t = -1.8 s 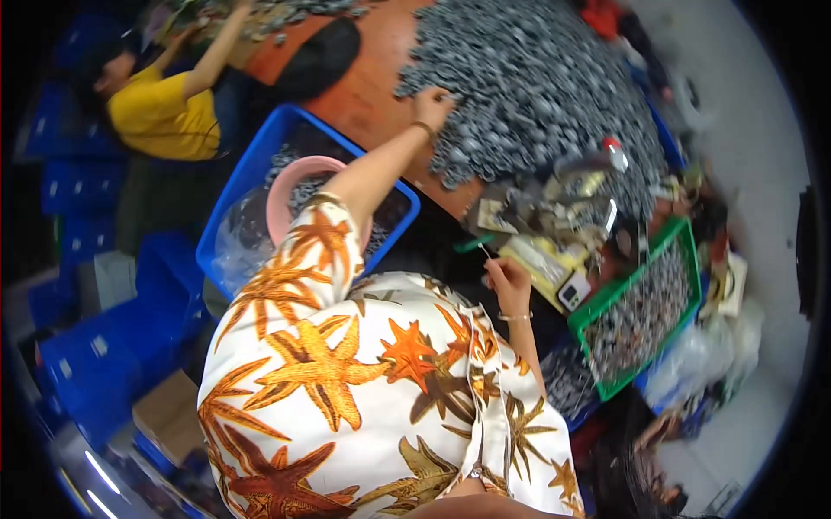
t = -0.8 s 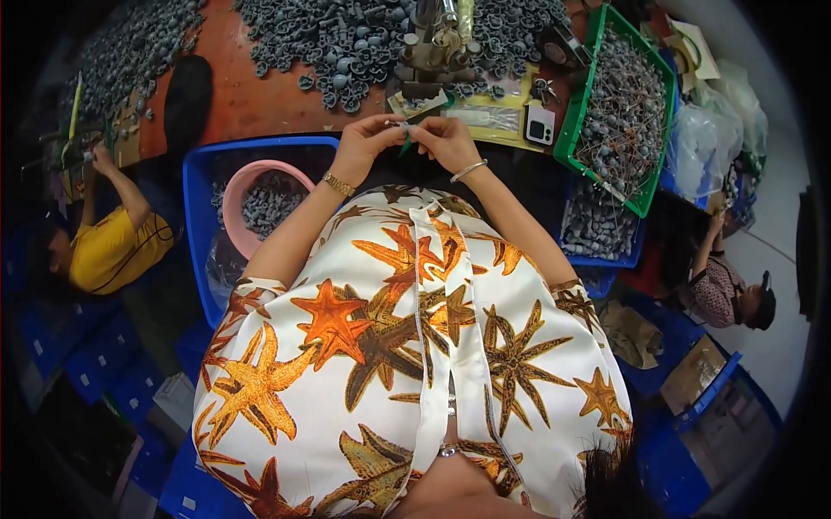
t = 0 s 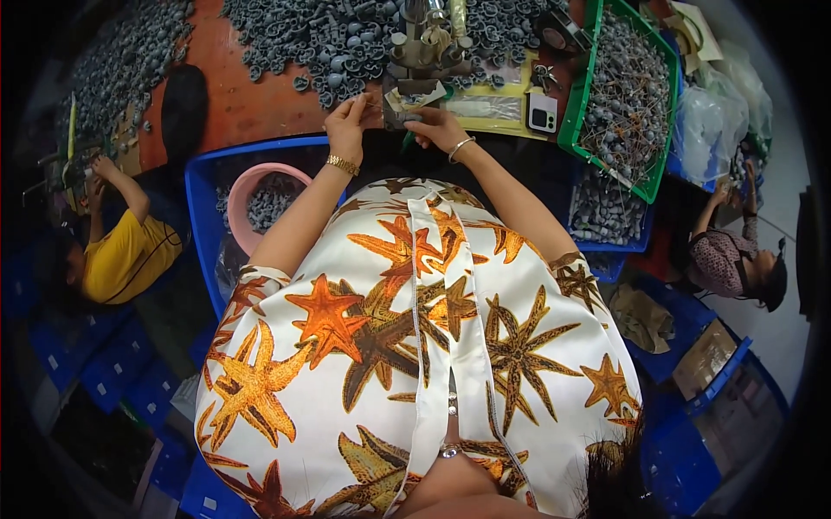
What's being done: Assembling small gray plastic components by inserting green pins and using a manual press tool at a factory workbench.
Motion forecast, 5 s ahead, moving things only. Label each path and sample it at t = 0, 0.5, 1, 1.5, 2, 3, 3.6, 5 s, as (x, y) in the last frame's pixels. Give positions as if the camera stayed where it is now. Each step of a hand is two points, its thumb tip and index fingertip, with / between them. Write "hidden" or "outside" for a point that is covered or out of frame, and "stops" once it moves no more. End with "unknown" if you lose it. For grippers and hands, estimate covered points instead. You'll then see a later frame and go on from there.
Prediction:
thin wire with gray plastic end: (393, 115) (386, 114) (408, 111) (411, 104) (406, 104) hidden hidden hidden
thin wire with gray plastic end: hidden hidden hidden hidden hidden hidden (682, 107) (470, 168)
small gray plastic cap: (408, 118) (416, 116) (408, 110) (410, 100) (406, 100) hidden hidden hidden
left hand: (362, 97)/(371, 96) (342, 100)/(349, 96) (407, 117)/(403, 107) (407, 103)/(396, 93) (405, 106)/(395, 99) (190, 103)/(193, 102) (308, 82)/(299, 73) (337, 35)/(325, 27)
right hand: (411, 123)/(412, 120) (423, 112)/(420, 110) (415, 109)/(413, 105) (426, 99)/(427, 103) (471, 19)/(467, 12) (633, 116)/(635, 117) (701, 99)/(697, 97) (508, 138)/(499, 134)

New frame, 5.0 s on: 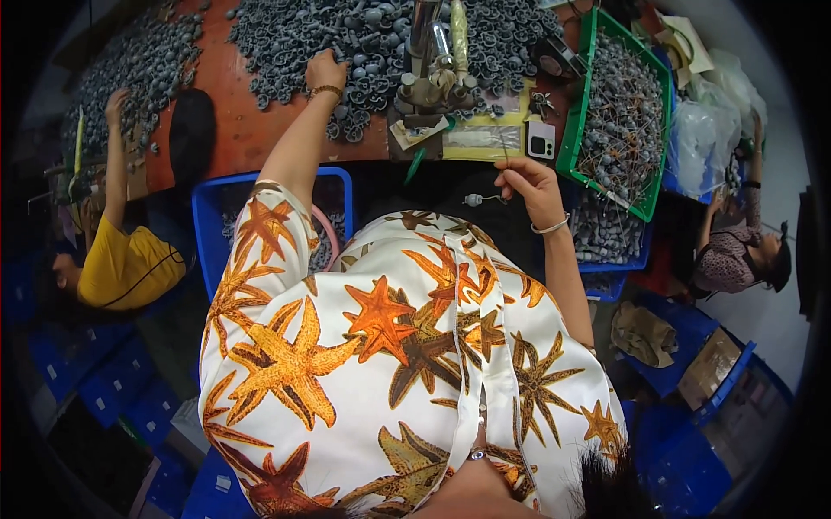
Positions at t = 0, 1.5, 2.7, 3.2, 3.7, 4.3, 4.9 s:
press lever with red knob: (458, 32) (458, 32) (458, 32) (473, 59) (444, 35) stops
thin wire with gray plastic end: (478, 199) (441, 174) (409, 136) (413, 136) (398, 137) hidden hidden
small gray plastic cap: (338, 56) (426, 153) (408, 131) (412, 132) (397, 133) hidden hidden
left hand: (345, 64)/(334, 56) (420, 154)/(425, 143) (409, 131)/(403, 125) (407, 132)/(408, 127) (397, 152)/(390, 152) (292, 115)/(300, 95) (348, 147)/(355, 138)
right hand: (513, 169)/(505, 166) (442, 162)/(441, 172) (420, 134)/(424, 139) (473, 41)/(467, 34) (514, 112)/(520, 89) (607, 109)/(613, 92) (718, 121)/(711, 113)

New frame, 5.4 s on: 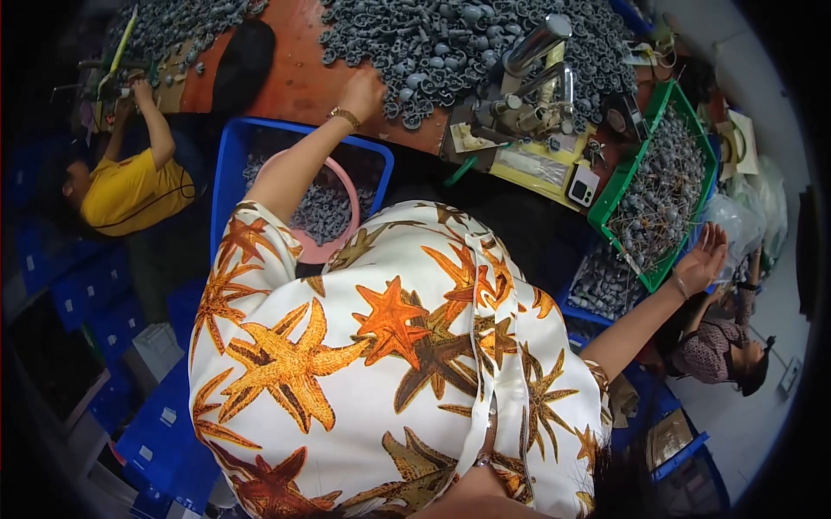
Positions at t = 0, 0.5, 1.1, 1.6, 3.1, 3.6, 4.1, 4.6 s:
thin wire with gray plastic end: (713, 231) (707, 245) (545, 175) (534, 218) (452, 153) (458, 154) (453, 142) (464, 147)
small gray plastic cap: hidden hidden hidden (399, 39) (449, 144) (453, 150) (479, 154) (464, 144)
left hand: (387, 89)/(381, 73) (395, 77)/(386, 63) (471, 138)/(461, 124) (406, 45)/(401, 37) (444, 135)/(460, 125) (453, 135)/(464, 127) (423, 124)/(433, 122) (462, 157)/(462, 143)
right hand: (726, 249)/(726, 230) (709, 252)/(702, 233) (597, 193)/(582, 186) (557, 203)/(543, 212) (459, 155)/(454, 164) (466, 161)/(455, 169) (485, 149)/(482, 152) (475, 145)/(470, 146)

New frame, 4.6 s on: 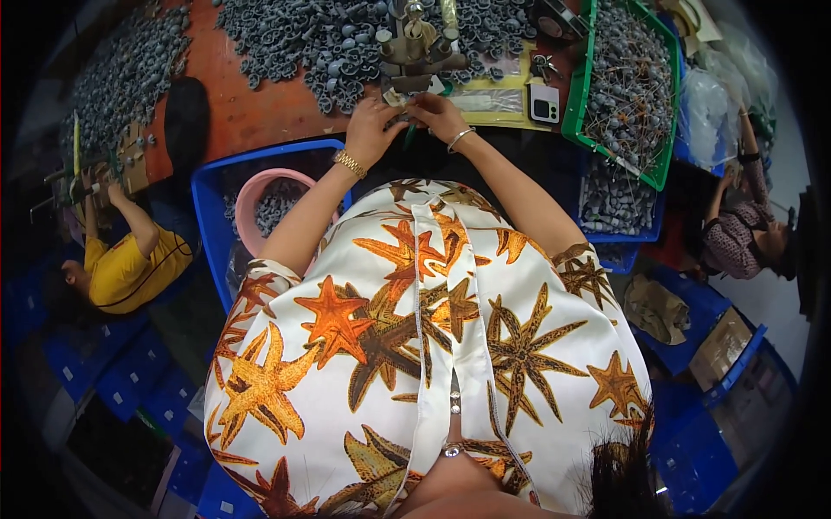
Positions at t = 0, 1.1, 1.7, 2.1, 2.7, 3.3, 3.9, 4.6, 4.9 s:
press lever with red knob: (449, 13) (449, 13) (462, 146) (443, 2) stops
thin wire with gray plastic end: (404, 113) (397, 102) (396, 101) (415, 139) hidden hidden hidden hidden hidden
thin wire with gray plastic end: hidden hidden hidden hidden (708, 97) (716, 98) (720, 98) (484, 102) (476, 139)
small gray plastic cap: (403, 110) (396, 98) (395, 96) (406, 137) hidden hidden hidden hidden hidden
left hand: (405, 124)/(400, 110) (398, 103)/(394, 98) (400, 101)/(391, 97) (396, 128)/(396, 137) (283, 79)/(278, 75) (295, 72)/(285, 74) (316, 89)/(311, 76) (364, 83)/(352, 68) (330, 53)/(328, 41)
right hand: (414, 106)/(411, 109) (454, 40)/(446, 42) (449, 151)/(459, 133) (624, 62)/(625, 68) (725, 92)/(715, 88) (733, 106)/(723, 105) (744, 124)/(748, 122) (549, 105)/(548, 101) (497, 115)/(495, 116)

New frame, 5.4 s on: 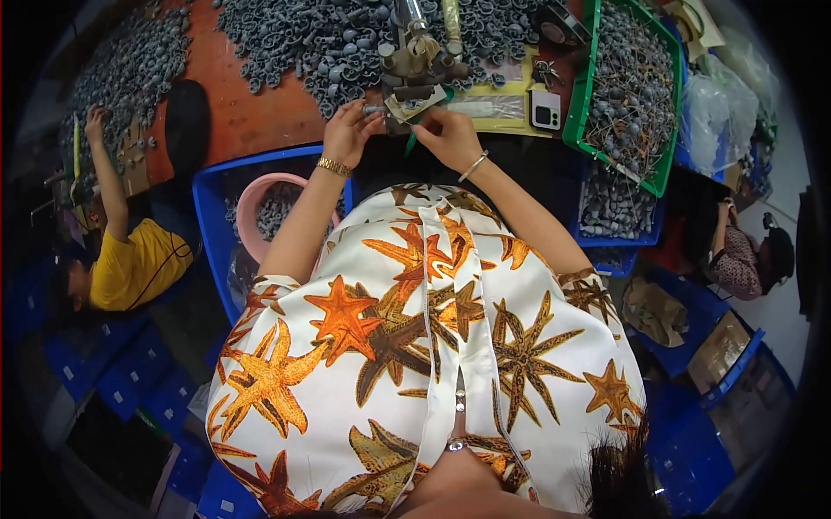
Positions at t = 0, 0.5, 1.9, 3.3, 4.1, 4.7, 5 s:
thin wire with gray plastic end: (405, 123) (408, 129) (410, 127) (405, 112) (422, 152) hidden hidden
small gray plastic cap: (371, 112) (393, 121) (427, 124) (403, 107) (391, 131) hidden hidden
left hand: (362, 103)/(365, 97) (382, 120)/(384, 112) (367, 116)/(359, 105) (407, 111)/(407, 105) (359, 114)/(369, 122) (300, 118)/(300, 113) (336, 112)/(320, 104)
right hand: (420, 129)/(429, 131) (421, 132)/(430, 133) (436, 113)/(439, 114) outside (572, 97)/(571, 92) (627, 72)/(645, 73) (704, 75)/(699, 74)

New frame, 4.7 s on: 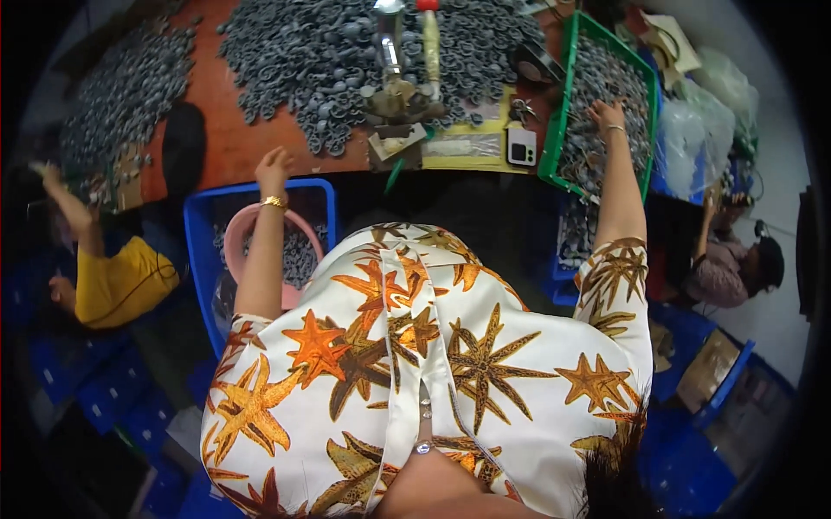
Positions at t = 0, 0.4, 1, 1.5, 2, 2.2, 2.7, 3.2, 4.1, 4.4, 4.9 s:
thin wire with gray plastic end: hidden (667, 104) (669, 127) (487, 172) (484, 205) (479, 199) (378, 162) (381, 164) (397, 173) (387, 162) (391, 157)
small gray plastic cap: hidden hidden hidden hidden hidden (273, 105) (354, 155) (359, 159) (381, 165) (416, 155) (388, 149)
left hand: (287, 152)/(286, 146) (320, 147)/(306, 139) (297, 145)/(304, 134) (393, 146)/(389, 134) (288, 109)/(282, 107) (286, 106)/(281, 104) (347, 159)/(352, 149) (352, 158)/(357, 149) (372, 165)/(377, 158) (342, 161)/(340, 157) (386, 148)/(379, 139)
right hand: (599, 100)/(617, 100) (674, 95)/(669, 94) (689, 131)/(683, 120) (526, 136)/(517, 133) (497, 166)/(489, 178) (482, 182)/(471, 182) (400, 172)/(407, 173) (404, 175)/(408, 174) (395, 164)/(393, 168) (419, 149)/(416, 146) (392, 146)/(394, 151)

